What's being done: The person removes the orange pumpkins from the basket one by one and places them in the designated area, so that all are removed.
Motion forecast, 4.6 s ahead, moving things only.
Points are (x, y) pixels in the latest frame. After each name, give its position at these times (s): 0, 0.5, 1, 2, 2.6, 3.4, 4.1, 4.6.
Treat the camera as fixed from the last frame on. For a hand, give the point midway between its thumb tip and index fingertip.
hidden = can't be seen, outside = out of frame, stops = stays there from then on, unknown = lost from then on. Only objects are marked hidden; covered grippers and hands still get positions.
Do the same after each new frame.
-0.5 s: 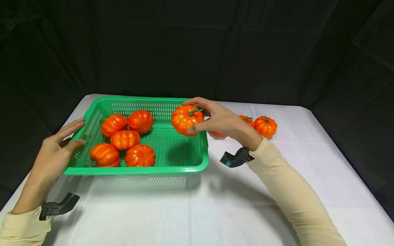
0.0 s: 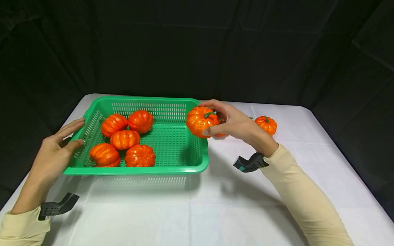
small orange pumpkin: (202, 122) (215, 126) (222, 133) (222, 143) stops
right hand: (208, 120) (220, 125) (227, 132) (229, 140) (229, 141) (231, 127) (189, 117) (164, 122)

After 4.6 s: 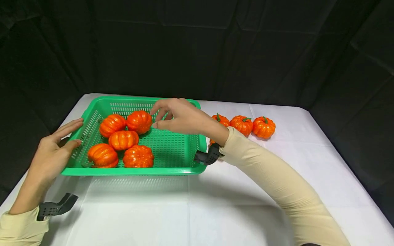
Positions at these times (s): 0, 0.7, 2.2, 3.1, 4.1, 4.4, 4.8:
small orange pumpkin: (139, 157) (139, 157) (147, 156) (149, 155) (153, 148) (151, 145) (154, 141)
right hand: (163, 122) (148, 143) (154, 154) (157, 157) (161, 145) (160, 143) (160, 141)

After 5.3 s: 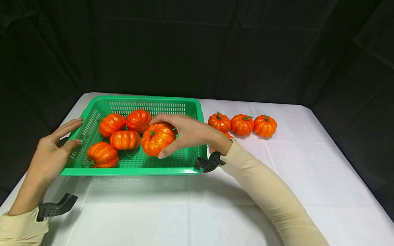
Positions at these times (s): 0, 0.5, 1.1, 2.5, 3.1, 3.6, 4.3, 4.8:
small orange pumpkin: (158, 140) (166, 139) (174, 139) (205, 135) (214, 135) (219, 136) (236, 137) (244, 139)
right hand: (163, 140) (171, 138) (180, 137) (209, 134) (218, 134) (223, 134) (238, 135) (247, 137)

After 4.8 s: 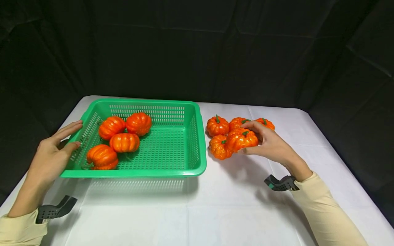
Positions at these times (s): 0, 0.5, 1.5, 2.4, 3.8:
right hand: (245, 139) (250, 139) (250, 145) (252, 144) (147, 138)

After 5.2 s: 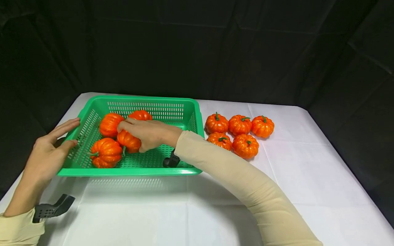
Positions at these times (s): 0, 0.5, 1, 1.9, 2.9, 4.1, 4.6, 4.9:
small orange pumpkin: (130, 140) (131, 142) (129, 139) (129, 132) (130, 116) (173, 116) (185, 121) (193, 122)
right hand: (141, 143) (140, 141) (138, 139) (138, 132) (141, 113) (178, 116) (190, 120) (197, 120)

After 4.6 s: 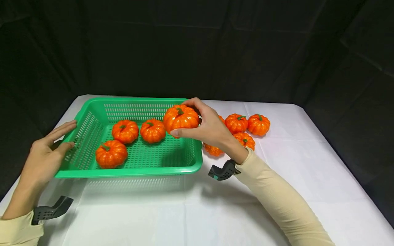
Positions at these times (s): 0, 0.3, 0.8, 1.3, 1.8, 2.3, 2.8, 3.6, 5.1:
small orange pumpkin: (181, 120) (189, 121) (204, 123) (218, 122) (232, 122) (244, 123) (256, 126) (270, 131) (265, 143)
right hand: (185, 119) (193, 120) (207, 120) (220, 120) (232, 119) (246, 119) (258, 121) (272, 126) (267, 138)

